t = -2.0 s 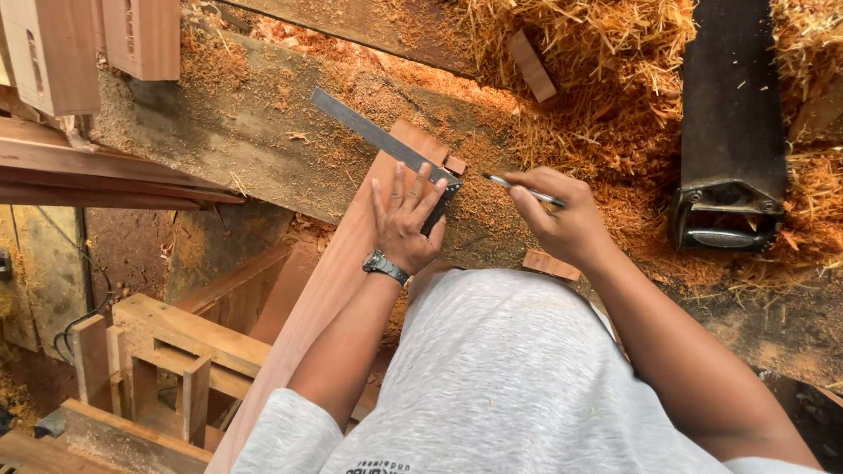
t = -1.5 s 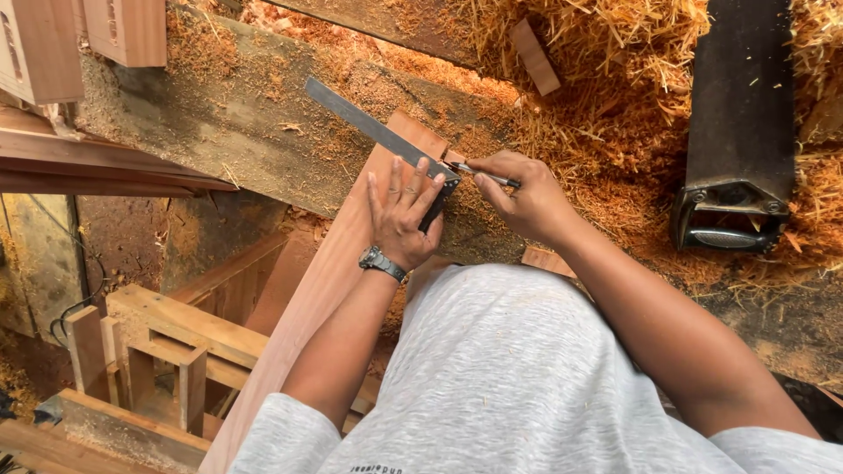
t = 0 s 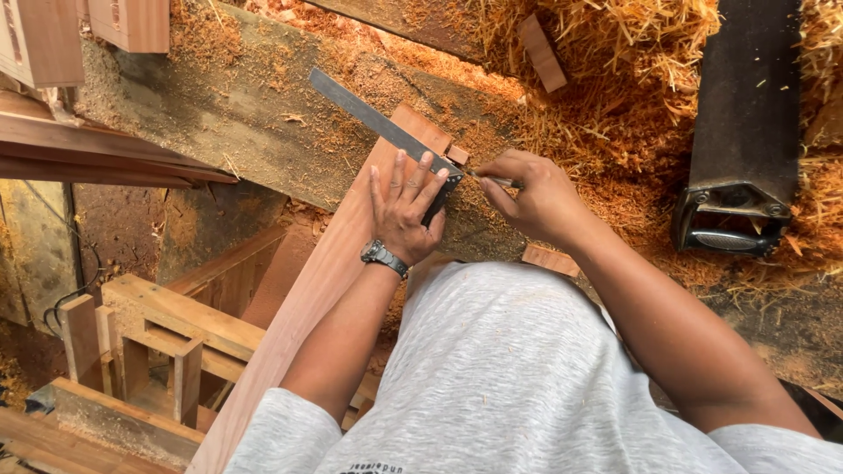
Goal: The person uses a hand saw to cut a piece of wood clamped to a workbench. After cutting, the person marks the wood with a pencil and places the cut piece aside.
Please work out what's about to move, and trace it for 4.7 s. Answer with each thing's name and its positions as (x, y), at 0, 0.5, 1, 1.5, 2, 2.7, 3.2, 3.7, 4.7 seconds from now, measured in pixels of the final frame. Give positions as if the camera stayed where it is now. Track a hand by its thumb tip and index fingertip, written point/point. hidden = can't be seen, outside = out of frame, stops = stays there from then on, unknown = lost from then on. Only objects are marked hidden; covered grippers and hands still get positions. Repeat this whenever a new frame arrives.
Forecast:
steel try square with black handle: (387, 129) (456, 180) outside outside hidden hidden hidden hidden hidden
slim marking pen: (490, 178) (528, 228) outside outside hidden hidden hidden hidden hidden
reddish plank with notched end: (316, 290) (316, 290) (316, 290) (316, 290) (293, 329) (234, 400) (228, 408) (168, 354) (11, 214)
left hand: (439, 206)/(448, 169) (482, 250)/(488, 234) (516, 268)/(509, 245) (487, 271)/(476, 251) (270, 431)/(292, 385) outside/(143, 466) unknown
right hand: (483, 180)/(478, 174) (502, 243)/(499, 235) outside outside (787, 253)/(796, 231) (377, 258)/(403, 214) (330, 258)/(343, 255) (292, 298)/(297, 272) (298, 207)/(320, 176)

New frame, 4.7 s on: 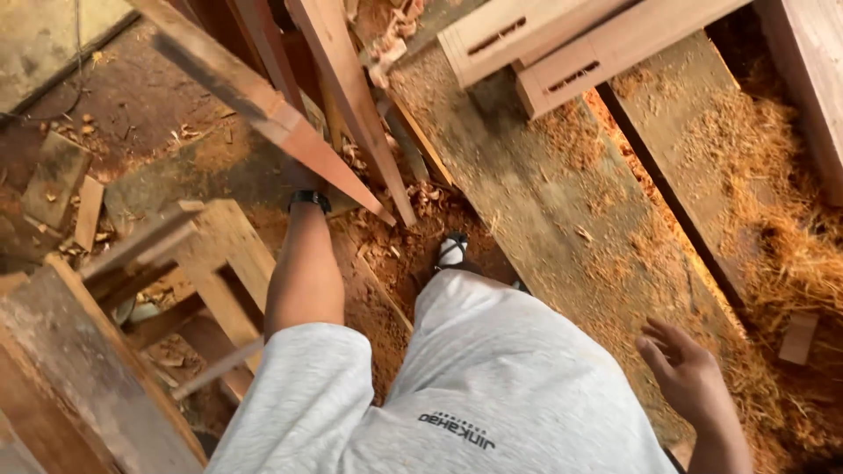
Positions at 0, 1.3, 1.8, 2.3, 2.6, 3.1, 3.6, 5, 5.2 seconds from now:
reddish plank with notched end: (257, 108) (309, 19) (309, 19) (312, 54) (330, 49) (338, 51) stops
reddish plank with striped grain: hidden hidden hidden outside outside outside (183, 4) (285, 391) (393, 404)
left hand: (251, 129)/(290, 111) (516, 38)/outside (555, 59)/(540, 15) outside (343, 8)/outside unknown
right hand: (638, 343)/(644, 322) (580, 342)/(594, 328) unknown

